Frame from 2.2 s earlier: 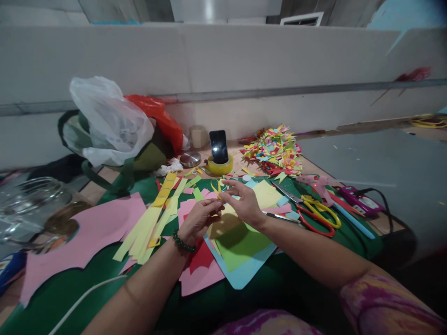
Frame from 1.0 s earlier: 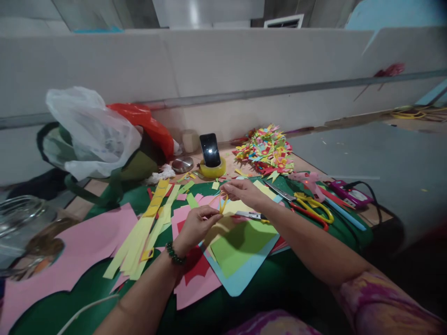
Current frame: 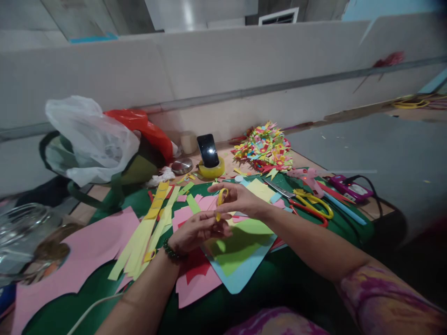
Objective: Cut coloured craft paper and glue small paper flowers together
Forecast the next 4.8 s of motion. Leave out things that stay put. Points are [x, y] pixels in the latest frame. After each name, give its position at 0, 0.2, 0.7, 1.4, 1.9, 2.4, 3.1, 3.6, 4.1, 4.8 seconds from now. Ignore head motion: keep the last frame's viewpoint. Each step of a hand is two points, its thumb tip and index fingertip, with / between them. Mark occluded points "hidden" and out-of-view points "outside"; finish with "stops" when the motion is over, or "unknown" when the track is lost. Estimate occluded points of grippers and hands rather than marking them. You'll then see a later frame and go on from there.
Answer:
narrow yellow paper strip: [219, 202] [219, 203] [218, 202] [221, 200] [219, 199] [218, 199] [218, 197] [220, 198] [217, 216] [234, 239]
left hand: [217, 220]/[228, 221] [217, 212]/[226, 215] [222, 211]/[222, 217] [223, 212]/[224, 217] [224, 211]/[225, 214] [221, 209]/[222, 214] [223, 209]/[224, 213] [223, 218]/[223, 213] [223, 216]/[216, 217] [237, 240]/[241, 235]
right hand: [216, 212]/[208, 193] [216, 211]/[210, 192] [215, 193]/[218, 192] [219, 184]/[215, 190] [219, 195]/[219, 193] [221, 189]/[223, 195] [215, 194]/[217, 198] [212, 210]/[215, 211] [224, 226]/[222, 220] [256, 229]/[252, 217]

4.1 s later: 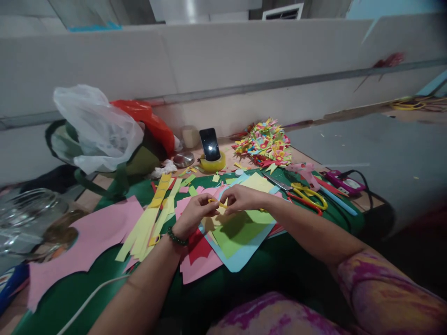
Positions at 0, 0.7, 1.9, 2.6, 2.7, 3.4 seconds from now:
narrow yellow paper strip: [219, 204] [234, 226] [241, 229] stops
pink glue gun: [305, 171] [305, 171] [298, 206] [272, 227] stops
left hand: [224, 203]/[218, 204] [236, 227]/[241, 223] [234, 234]/[234, 244] [231, 235]/[231, 245] [232, 235]/[231, 245] [232, 235]/[235, 244]
right hand: [224, 213]/[222, 208] [255, 216]/[251, 206] [297, 215]/[313, 223] [276, 235]/[283, 245] [275, 236]/[281, 244] [274, 235]/[277, 242]

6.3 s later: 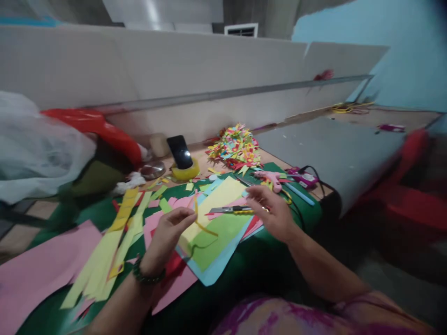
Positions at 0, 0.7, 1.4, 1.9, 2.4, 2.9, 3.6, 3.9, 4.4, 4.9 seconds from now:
narrow yellow paper strip: [200, 223] [188, 215] [159, 203] [155, 203] [174, 219] [179, 211] [178, 209] [180, 209] [181, 209] [184, 209]
left hand: [200, 217]/[194, 219] [180, 207]/[173, 210] [165, 205]/[158, 208] [159, 205]/[152, 208] [177, 207]/[170, 212] [174, 207]/[168, 210] [181, 209]/[176, 212] [186, 212]/[183, 215] [186, 211]/[188, 213] [186, 212]/[191, 211]
right hand: [250, 196]/[245, 190] [206, 241]/[204, 221] [183, 245]/[183, 238] [209, 208]/[216, 213] [182, 216]/[186, 217] [194, 212]/[186, 202] [187, 208]/[192, 199] [185, 214]/[190, 199] [187, 212]/[191, 198] [187, 210]/[191, 198]

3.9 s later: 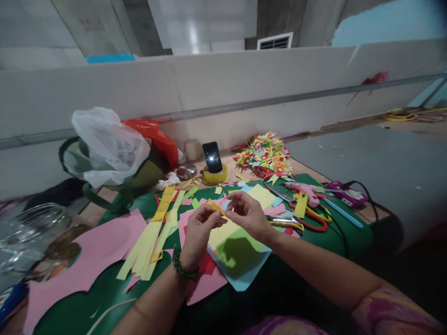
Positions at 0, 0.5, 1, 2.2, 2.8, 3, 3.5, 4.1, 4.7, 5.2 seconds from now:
narrow yellow paper strip: [218, 207] [219, 208] [222, 209] [230, 220] stops
left hand: [223, 211]/[220, 214] [224, 210]/[224, 213] [224, 211]/[226, 211] [236, 219]/[234, 229] [235, 217]/[234, 230] [236, 218]/[235, 232] [231, 218]/[231, 234] [231, 216]/[229, 229] [234, 215]/[235, 228] [235, 218]/[230, 225]
right hand: [224, 213]/[227, 200] [225, 211]/[228, 199] [226, 210]/[228, 199] [231, 209]/[234, 199] [236, 202]/[235, 198] [230, 210]/[234, 200] [233, 212]/[236, 200] [233, 207]/[235, 198] [231, 209]/[233, 200] [231, 216]/[228, 202]

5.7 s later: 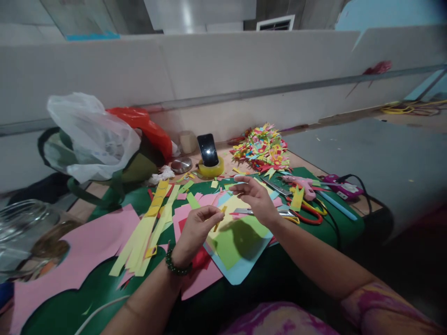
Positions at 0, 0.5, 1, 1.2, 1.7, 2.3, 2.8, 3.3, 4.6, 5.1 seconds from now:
narrow yellow paper strip: [220, 217] [220, 218] [225, 211] [222, 201] hidden hidden hidden hidden hidden hidden
pink glue gun: [302, 184] [302, 184] [302, 184] [302, 184] [302, 184] [302, 184] [302, 184] [312, 180] [354, 174] [354, 174]
green notched paper piece: hidden hidden hidden hidden hidden hidden hidden hidden [311, 195] [307, 186]
left hand: [227, 213]/[223, 221] [229, 214]/[223, 221] [225, 208]/[225, 212] [218, 201]/[222, 204] [220, 221]/[221, 213] [246, 231]/[239, 228] [259, 227]/[242, 234] [301, 210]/[290, 206] [299, 223]/[292, 224] [283, 230]/[278, 226]
right hand: [236, 195]/[235, 182] [238, 187]/[234, 186] [228, 208]/[228, 197] [227, 201]/[229, 193] [239, 187]/[242, 181] [243, 226]/[239, 203] [319, 199]/[311, 200] [303, 187]/[307, 196] [315, 175]/[312, 177] [308, 175]/[308, 168]

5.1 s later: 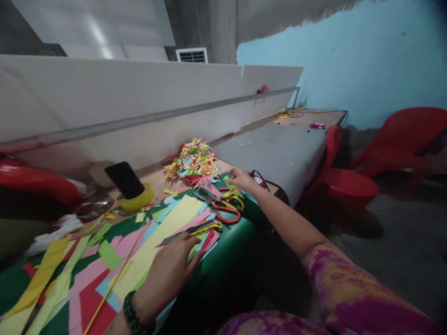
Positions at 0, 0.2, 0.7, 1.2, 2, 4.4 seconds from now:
green notched paper piece: [230, 192] [239, 173] [229, 177] [208, 209] [147, 258] [109, 230]
red notched paper piece: [228, 189] [228, 189] [228, 189] hidden hidden [153, 219]
left hand: [201, 249]/[202, 244] [196, 249]/[198, 245] [217, 218]/[214, 207] [216, 207]/[209, 214] [162, 247]/[165, 256] [106, 230]/[105, 230]
right hand: [228, 182]/[228, 175] [233, 169]/[233, 166] [222, 172]/[226, 174] [227, 193]/[222, 194] [227, 193]/[223, 195] [152, 218]/[152, 217]

